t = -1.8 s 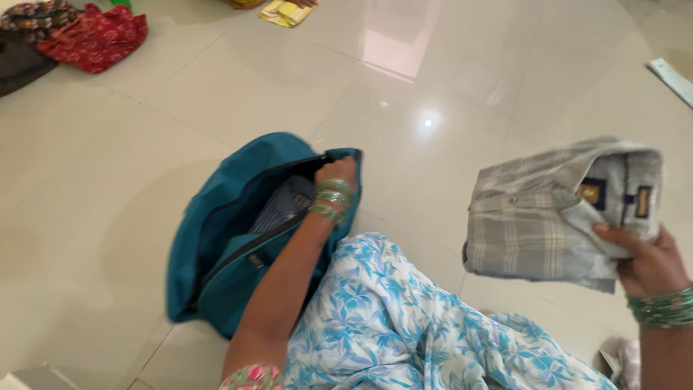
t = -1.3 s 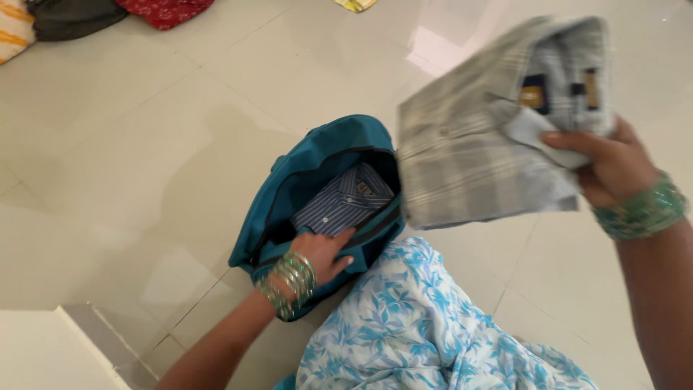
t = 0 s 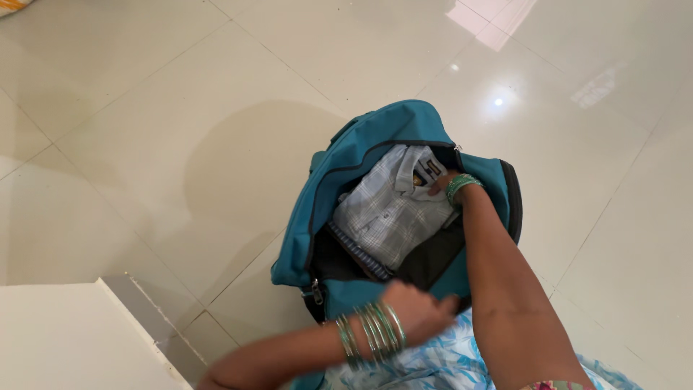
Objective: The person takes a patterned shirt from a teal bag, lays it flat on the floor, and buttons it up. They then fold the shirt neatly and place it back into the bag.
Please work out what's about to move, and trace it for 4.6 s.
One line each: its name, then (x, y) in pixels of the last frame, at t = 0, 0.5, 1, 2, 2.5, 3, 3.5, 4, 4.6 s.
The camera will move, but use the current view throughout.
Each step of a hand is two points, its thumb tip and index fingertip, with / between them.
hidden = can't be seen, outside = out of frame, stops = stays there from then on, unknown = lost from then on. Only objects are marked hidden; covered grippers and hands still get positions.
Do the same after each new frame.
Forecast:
teal duffel bag: (395, 225) (398, 224) (407, 222) (378, 231) (372, 233) (374, 227) (372, 222) (321, 231) (225, 235)
folded grey plaid shirt: (392, 208) (387, 208) (395, 210) (400, 212) (398, 211) (399, 206) (412, 208) (298, 232) (298, 232)
left hand: (450, 323)/(448, 293) (349, 119)/(342, 114) (358, 120)/(362, 109) (389, 225)/(380, 187) (397, 212)/(386, 192) (393, 201)/(385, 195) (376, 201)/(367, 180) (295, 156)/(284, 146) (210, 196)/(197, 190)
right hand: (431, 195)/(438, 180) (424, 172)/(426, 161) (377, 227)/(377, 184) (439, 290)/(430, 274) (425, 292)/(415, 276) (419, 292)/(409, 273) (372, 330)/(363, 270) (286, 344)/(277, 321) (356, 375)/(330, 363)

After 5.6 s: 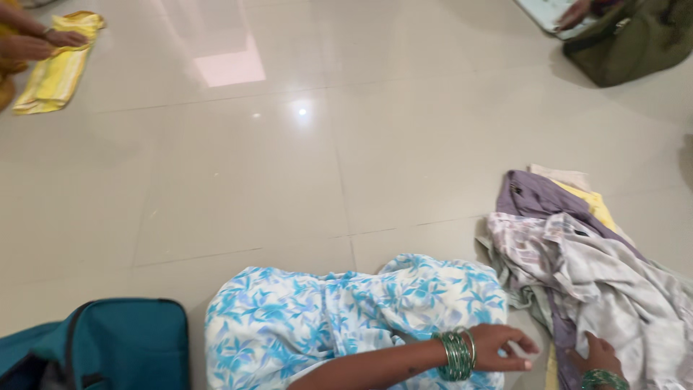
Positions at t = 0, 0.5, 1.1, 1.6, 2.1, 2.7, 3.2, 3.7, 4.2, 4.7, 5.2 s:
white and mauve patterned shirt: (601, 292) (609, 287) (588, 304) (554, 281) (466, 176) (346, 197) (345, 198) (341, 190) (344, 184) (337, 184) (336, 206)
left hand: (527, 372)/(527, 355) (536, 382)/(536, 367) (509, 278)/(514, 275) (494, 235)/(503, 235) (288, 149)/(294, 148) (271, 227)/(233, 220) (286, 256)/(286, 250) (280, 219)/(278, 203) (296, 202)/(305, 190) (254, 199)/(252, 189) (169, 214)/(185, 187)
right hand: (561, 344)/(587, 320) (539, 278)/(548, 256) (519, 311)/(523, 304) (541, 319)/(517, 307) (478, 227)/(477, 225) (433, 222)/(444, 212) (367, 277)/(368, 252) (378, 205)/(382, 204) (340, 231)/(338, 205) (398, 164)/(408, 158) (456, 196)/(462, 194)

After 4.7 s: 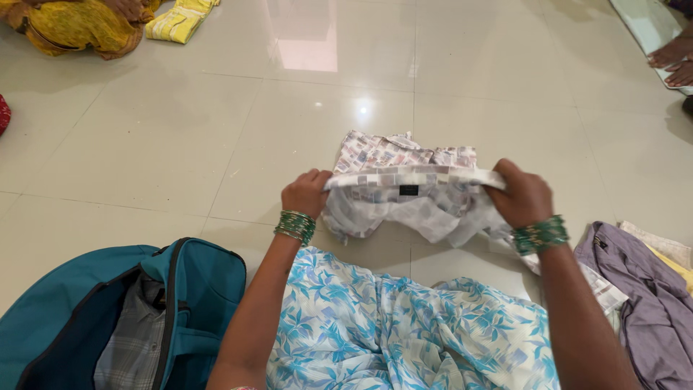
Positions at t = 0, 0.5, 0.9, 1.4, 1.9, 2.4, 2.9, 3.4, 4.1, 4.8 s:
white and mauve patterned shirt: (409, 190) (419, 210) (399, 214) (455, 109) (417, 198) stops
left hand: (329, 187)/(330, 176) (272, 184)/(292, 162) (298, 155)/(307, 146) (330, 151)/(327, 131) (346, 234)/(345, 235) (334, 221)/(332, 221) (339, 229)/(346, 226) (350, 241)/(349, 235) (363, 244)/(362, 241) (358, 231)/(356, 229)
right hand: (483, 183)/(495, 180) (554, 231)/(561, 229) (511, 177)/(501, 179) (556, 184)/(548, 163) (480, 256)/(478, 248) (497, 243)/(491, 248) (500, 250)/(497, 242) (486, 267)/(483, 253) (367, 250)/(364, 233) (449, 254)/(444, 249)

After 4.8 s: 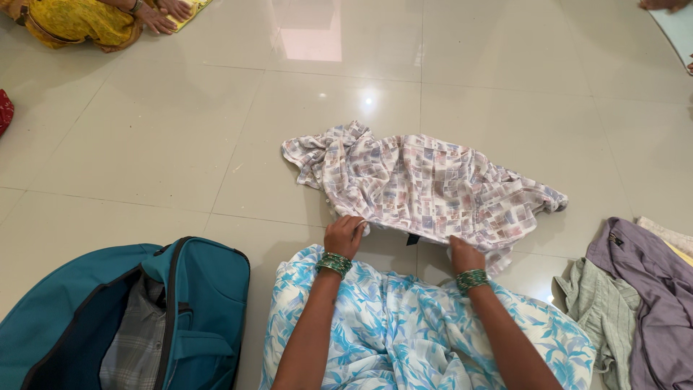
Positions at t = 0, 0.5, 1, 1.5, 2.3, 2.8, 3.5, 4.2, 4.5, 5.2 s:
left hand: (364, 223)/(362, 221) (353, 218)/(350, 214) (345, 218)/(343, 210) (341, 215)/(341, 212) (367, 230)/(360, 228) (417, 251)/(416, 243) (417, 245)/(415, 237) (406, 241)/(404, 233) stops
right hand: (457, 246)/(451, 240) (489, 246)/(485, 239) (501, 240)/(499, 231) (493, 247)/(499, 243) (478, 242)/(487, 238) (423, 247)/(427, 241) (421, 244)/(425, 240) (417, 246)/(412, 238) (414, 245)/(414, 238) (412, 241)/(412, 236)

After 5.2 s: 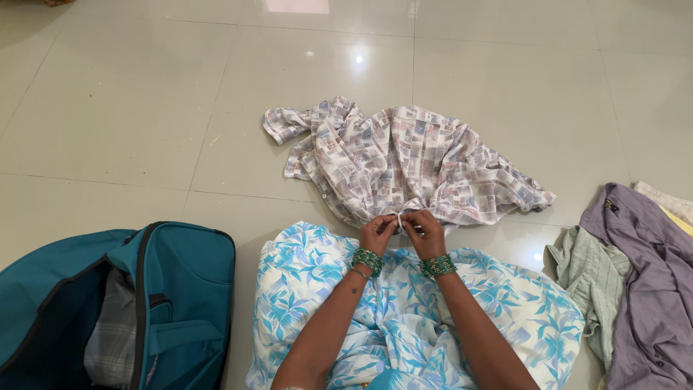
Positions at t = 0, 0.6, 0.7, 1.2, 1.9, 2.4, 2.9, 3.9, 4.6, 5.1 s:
left hand: (396, 222)/(397, 218) (392, 227)/(392, 223) (392, 226)/(393, 224) (391, 225)/(392, 222) (393, 227)/(395, 229) (394, 226)/(396, 227) (396, 227)/(397, 230) (398, 235)/(395, 217) (387, 221)/(384, 211) (384, 216)/(381, 205)
right hand: (404, 222)/(403, 217) (399, 228)/(399, 223) (398, 229)/(398, 224) (394, 231)/(399, 228) (396, 234)/(400, 230) (397, 234)/(403, 235) (398, 233)/(406, 232) (428, 218)/(422, 222) (416, 238)/(410, 218) (408, 249)/(414, 226)

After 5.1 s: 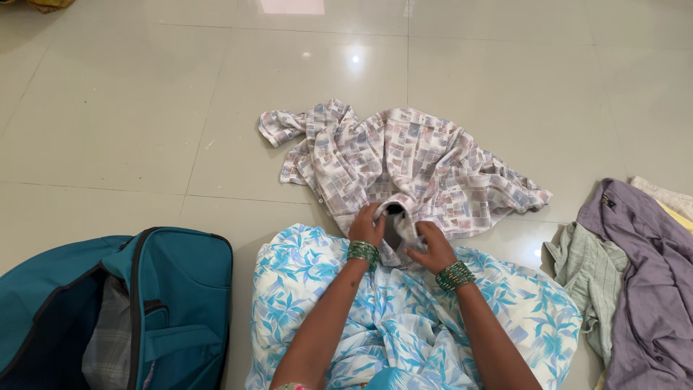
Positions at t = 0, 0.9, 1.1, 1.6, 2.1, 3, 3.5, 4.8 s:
white and mauve patterned shirt: (403, 170) (404, 175) (404, 175) (404, 170) (406, 177) (464, 170) (416, 265) (410, 135)
left hand: (384, 215)/(381, 205) (388, 230)/(394, 220) (378, 199)/(374, 195) (368, 146)/(362, 143) (370, 117)/(358, 117) (250, 92)/(255, 82) (271, 260)/(281, 251) (347, 217)/(352, 211)
right hand: (408, 249)/(414, 226) (453, 223)/(451, 191) (474, 214)/(468, 187) (450, 220)/(455, 189) (450, 206)/(443, 194) (659, 190)/(656, 172) (585, 303)/(564, 300) (461, 226)/(459, 216)

